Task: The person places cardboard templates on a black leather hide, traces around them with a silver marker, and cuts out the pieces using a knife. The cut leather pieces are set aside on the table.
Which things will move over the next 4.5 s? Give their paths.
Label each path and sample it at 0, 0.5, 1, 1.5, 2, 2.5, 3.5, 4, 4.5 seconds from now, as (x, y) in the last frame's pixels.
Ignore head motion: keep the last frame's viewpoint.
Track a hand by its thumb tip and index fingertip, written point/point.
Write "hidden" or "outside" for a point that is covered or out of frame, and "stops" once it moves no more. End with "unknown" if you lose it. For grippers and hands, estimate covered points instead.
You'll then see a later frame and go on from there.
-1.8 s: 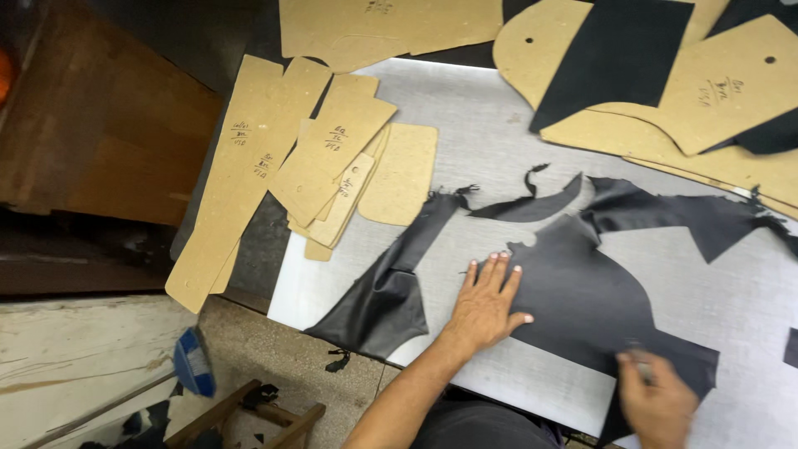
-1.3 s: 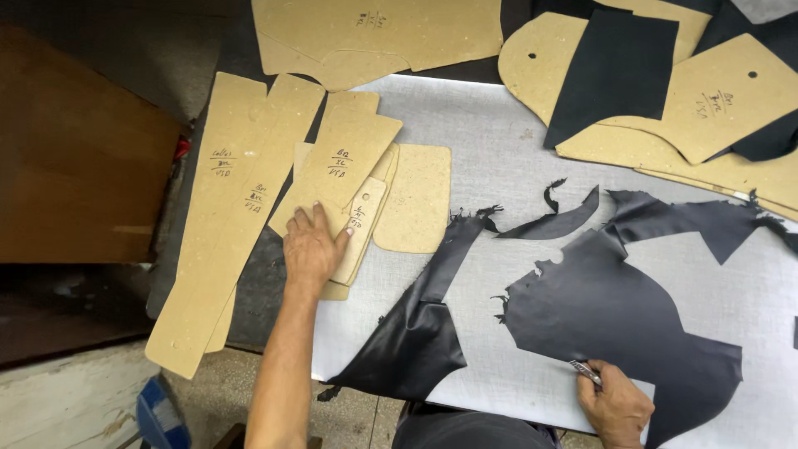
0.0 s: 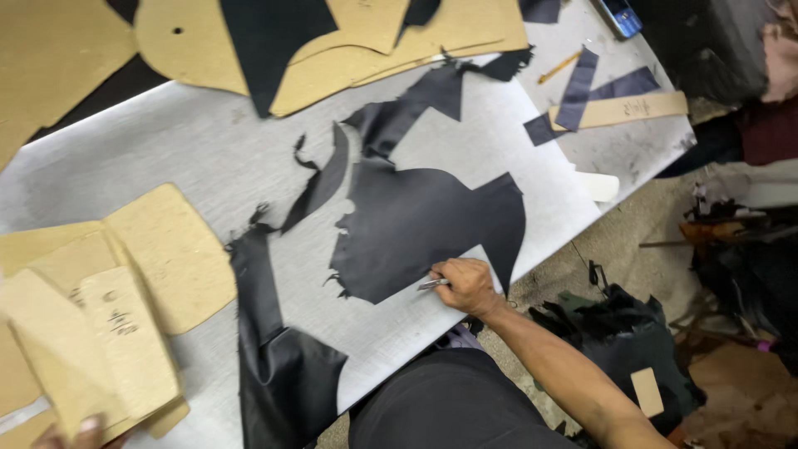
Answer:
silver cutting knife: (433, 283) (431, 294) (523, 261) (473, 256) (483, 251) (466, 258) (454, 273) (496, 241) (533, 213)
wide cardboard collar template: (56, 343) (82, 334) (392, 243) (416, 236) (405, 257) (154, 146) (190, 164) stops
curved cardboard template with a peak: hidden hidden hidden hidden hidden hidden hidden (429, 329) (454, 260)
rectangular cardboard template marked F/S XL: (127, 339) (125, 343) (145, 336) stops
taped rectangular cardboard template: (19, 399) (3, 428) stops
left hand: (125, 394)/(76, 399) (117, 432)/(99, 431) (315, 351)/(323, 339) (348, 328)/(357, 304) (346, 308)/(328, 297) (182, 280)/(146, 272) (234, 209)/(193, 207) (321, 349)/(347, 341) (334, 321)/(351, 308)
right hand: (435, 271)/(434, 268) (428, 283)/(431, 280) (504, 253)/(507, 250) (481, 253)/(474, 238) (478, 243)/(473, 233) (461, 249)/(458, 241) (455, 259)/(457, 248) (466, 288)/(455, 284) (514, 234)/(510, 220)

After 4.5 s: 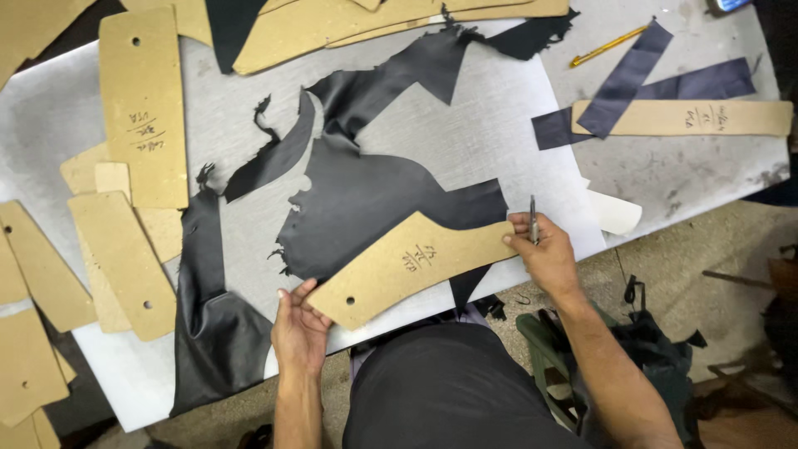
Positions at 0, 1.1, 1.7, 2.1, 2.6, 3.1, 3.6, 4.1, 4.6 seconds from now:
silver cutting knife: (534, 222) (492, 260) (499, 264) (571, 217) (319, 240) (438, 183) (428, 196) (529, 212) (506, 227)
curved cardboard template with a peak: (409, 262) (402, 234) (398, 233) stops
left hand: (291, 290)/(312, 280) (338, 291)/(310, 257) (344, 289)/(318, 256) (370, 303)/(341, 272) (420, 285)/(390, 252) (406, 284)/(381, 249) (444, 245)/(419, 201) (444, 248)/(422, 208) (480, 256)/(491, 219)
right hand: (504, 241)/(506, 223) (507, 265)/(502, 244) (513, 265)/(510, 242) (561, 230)/(561, 204) (344, 248)/(322, 231) (461, 188)/(436, 178) (445, 219)/(437, 191) (555, 224)/(534, 208) (506, 258)/(510, 234)

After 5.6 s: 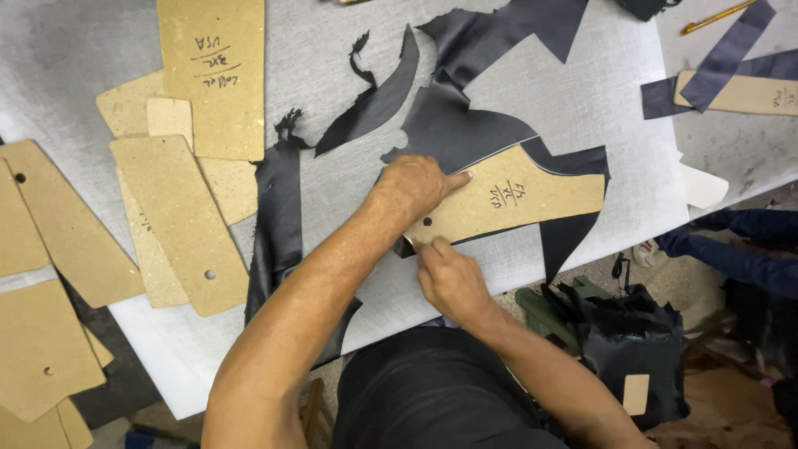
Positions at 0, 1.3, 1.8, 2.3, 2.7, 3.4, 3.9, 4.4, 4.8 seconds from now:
silver cutting knife: (411, 242) (632, 191) (672, 211) (681, 212) (704, 237) (691, 230) (603, 228) (543, 131) (512, 115)
large irregular black leather hide: (451, 118) (451, 118) (451, 118) (451, 118) (451, 118) (454, 113) (426, 121) (434, 113) (445, 106)
curved cardboard template with a peak: (511, 195) (474, 211) (420, 222) (430, 244) outside (743, 108) stops
curved black leather panel: hidden (459, 183) (437, 196) (427, 219) outside (765, 68) stops
left hand: (424, 194)/(469, 175) (406, 231)/(396, 191) (379, 236)/(364, 185) (366, 239)/(375, 212) (756, 102)/outside (559, 195)/(547, 153) (424, 189)/(419, 180) (370, 341)/(356, 331) (385, 198)/(371, 212)
right hand: (423, 266)/(417, 244) (637, 198)/(647, 182) (672, 209)/(682, 194) (683, 211)/(692, 197) (699, 235)/(710, 226) (685, 222)/(692, 212) (602, 222)/(601, 208) (538, 141)/(549, 129) (504, 131)/(512, 136)

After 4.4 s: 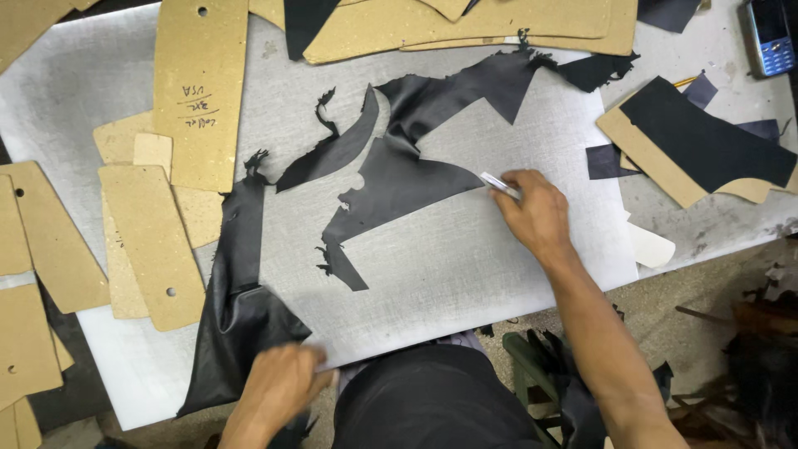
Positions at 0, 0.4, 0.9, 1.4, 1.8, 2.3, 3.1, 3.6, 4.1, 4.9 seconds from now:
silver cutting knife: (500, 185) (474, 168) (506, 156) (551, 128) (593, 98) (415, 310) (489, 256) (499, 239) (503, 238) (492, 241)
large irregular black leather hide: (399, 162) (409, 157) (367, 229) (430, 205) (459, 196) (418, 217) (425, 215) stops
narrow plain cardboard strip template: (152, 151) (152, 151) (152, 151) (152, 151) (152, 151) (152, 151) (152, 151) (152, 151) (152, 151) (79, 239)
small pale cardboard template with hole: hidden hidden hidden hidden hidden hidden hidden hidden (99, 286) outside
left hand: (323, 373)/(313, 361) (352, 235)/(337, 247) (291, 317)/(268, 303) (319, 279)/(310, 279) (343, 270)/(336, 272) (300, 288)/(292, 288) (326, 297)/(313, 290) (184, 249)/(128, 231) (149, 312)/(91, 298) (121, 280)/(68, 275)
right hand: (494, 193)/(507, 183) (466, 182)/(474, 187) (494, 171)/(506, 153) (544, 140)/(561, 126) (595, 107)/(596, 85) (417, 305)/(428, 297) (479, 262)/(497, 265) (494, 231)/(502, 239) (501, 239)/(504, 245) (488, 230)/(494, 238)

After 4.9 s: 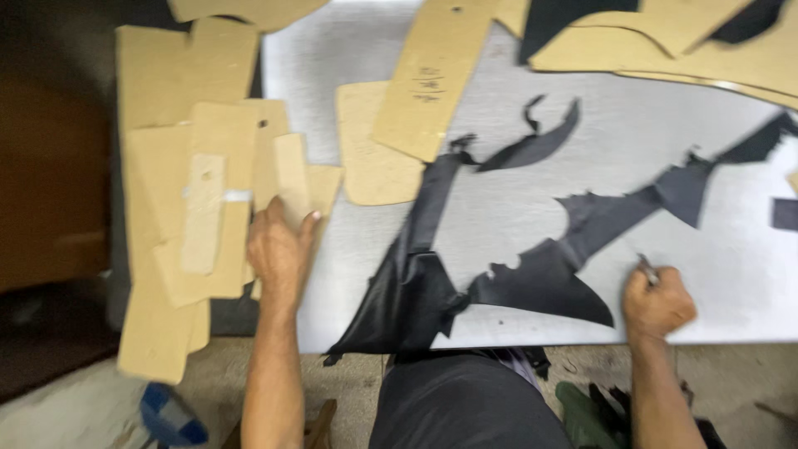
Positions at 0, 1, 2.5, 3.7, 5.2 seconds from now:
silver cutting knife: (648, 271) (630, 288) (598, 331) (580, 337) (624, 299)
narrow plain cardboard strip template: (292, 177) (540, 300) (556, 305) (556, 305) (563, 254)
left hand: (298, 222)/(264, 206) (528, 344)/(520, 302) (552, 352)/(574, 317) (510, 302)/(542, 297) (509, 278)/(523, 259)
right hand: (646, 259)/(650, 268) (621, 295)/(626, 288) (590, 352)/(600, 337) (598, 354)/(582, 336) (615, 298)/(619, 294)

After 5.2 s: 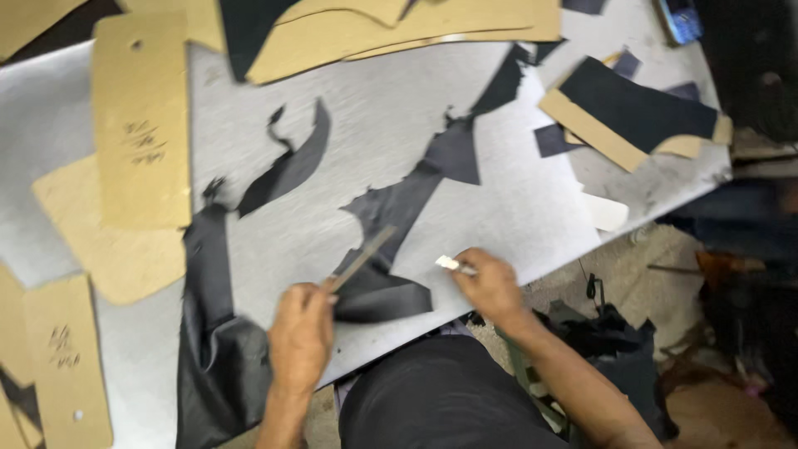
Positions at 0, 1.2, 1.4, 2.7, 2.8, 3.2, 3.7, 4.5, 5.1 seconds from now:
silver cutting knife: (454, 264) (455, 118) (471, 117) (488, 175) (479, 175) (476, 189) (464, 194) (323, 224) (384, 195)
large irregular black leather hide: (399, 210) (394, 214) (390, 218) (360, 208) (360, 207) (358, 208) (340, 195) stops
narrow plain cardboard strip template: (362, 259) (191, 211) (191, 211) (191, 211) (191, 211) (196, 206) (341, 219) (343, 227) (343, 227)
short black leather strip: (380, 301) (609, 155) stops
left hand: (326, 302)/(330, 278) (349, 298)/(333, 302) (340, 297)/(323, 305) (267, 253)/(249, 239) (320, 273)/(299, 244) (206, 243)/(175, 221) (325, 258)/(331, 230) (396, 280)/(350, 246) (390, 281)/(350, 247)
right hand: (445, 267)/(450, 261) (457, 127)/(464, 93) (471, 129)/(483, 121) (490, 175)/(496, 170) (470, 181)/(488, 179) (467, 173)/(476, 180) (456, 178)/(469, 185) (351, 230)/(328, 217) (411, 199)/(383, 191)

